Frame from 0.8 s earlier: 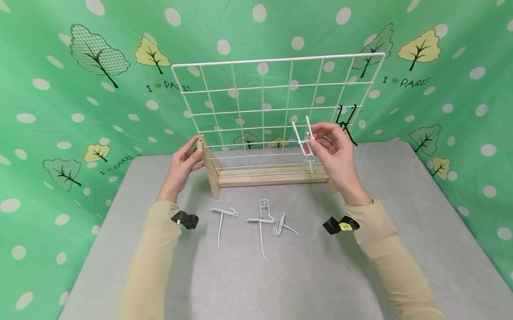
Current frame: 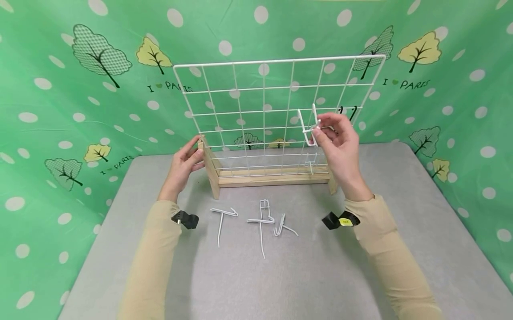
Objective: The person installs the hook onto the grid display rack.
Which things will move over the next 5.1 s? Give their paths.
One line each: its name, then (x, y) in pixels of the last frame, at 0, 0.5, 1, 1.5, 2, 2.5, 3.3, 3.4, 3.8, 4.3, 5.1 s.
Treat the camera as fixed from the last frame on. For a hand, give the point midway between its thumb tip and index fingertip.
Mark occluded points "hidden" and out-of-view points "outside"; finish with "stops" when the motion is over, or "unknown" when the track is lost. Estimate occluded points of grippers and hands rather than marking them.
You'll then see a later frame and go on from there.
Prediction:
large white wire hook: (310, 129) (312, 118) (313, 105) (311, 93) (311, 91) (308, 96) (306, 106) stops
right hand: (314, 124) (316, 113) (317, 98) (315, 88) (315, 85) (311, 91) (308, 102) (308, 102) (307, 104) (309, 114) (304, 147)

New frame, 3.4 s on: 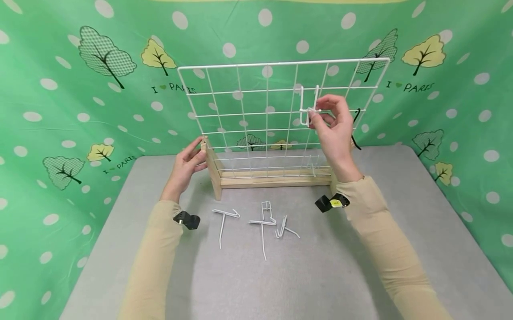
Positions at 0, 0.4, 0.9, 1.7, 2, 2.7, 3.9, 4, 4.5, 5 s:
right hand: (312, 104) (311, 106) (312, 116) (307, 149) (306, 157) (303, 174) (295, 195) (294, 197) (291, 204) (286, 213)

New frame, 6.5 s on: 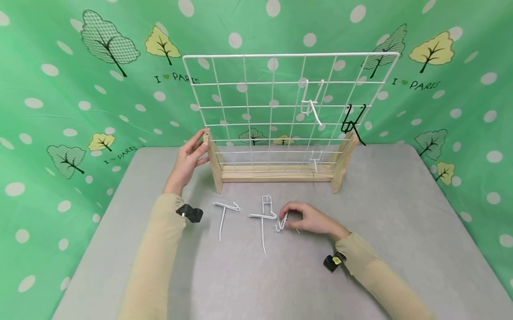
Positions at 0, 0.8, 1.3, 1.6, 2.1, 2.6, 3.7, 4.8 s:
small white wire hook: (283, 222) (283, 214) (287, 206) (288, 204) (290, 199) (294, 195) (286, 185) (285, 171)
right hand: (280, 223) (285, 211) (288, 205) (288, 203) (291, 198) (296, 192) (287, 184) (286, 168)

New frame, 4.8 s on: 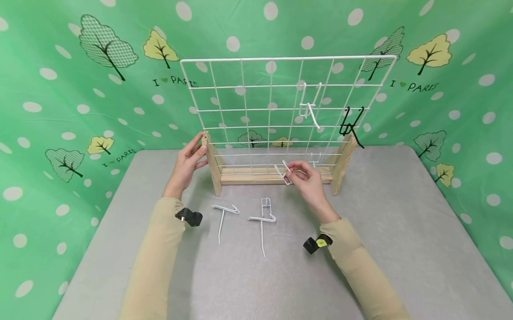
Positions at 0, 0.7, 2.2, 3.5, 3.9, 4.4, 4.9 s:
small white wire hook: (284, 173) (279, 163) (279, 150) stops
right hand: (284, 171) (281, 160) (280, 147) (280, 153) (278, 159) (279, 169) (281, 182)

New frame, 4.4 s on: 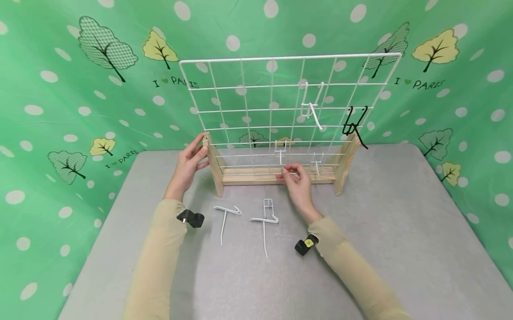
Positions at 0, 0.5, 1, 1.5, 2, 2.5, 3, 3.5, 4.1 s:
white wire hook: (269, 208) (269, 208) (269, 208) (269, 208) (269, 208) (268, 206) (271, 196) (272, 192) (272, 189)
right hand: (281, 170) (283, 183) (279, 189) (270, 203) (266, 203) (265, 204) (273, 194) (276, 190) (277, 188)

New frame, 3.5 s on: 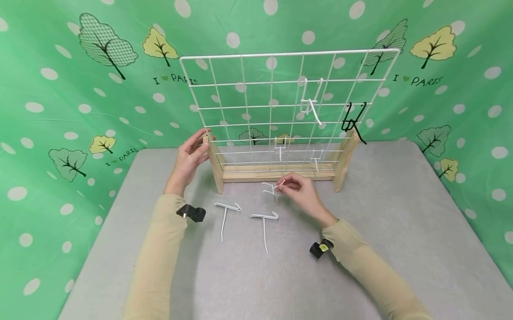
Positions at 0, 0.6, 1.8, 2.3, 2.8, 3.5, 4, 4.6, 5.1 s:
white wire hook: (272, 188) (272, 186) (271, 176) (270, 167) (267, 159) (269, 147) (264, 145) (257, 136) (257, 125)
right hand: (276, 186) (277, 185) (277, 175) (277, 163) (275, 155) (277, 143) (269, 139) (263, 129) (264, 119)

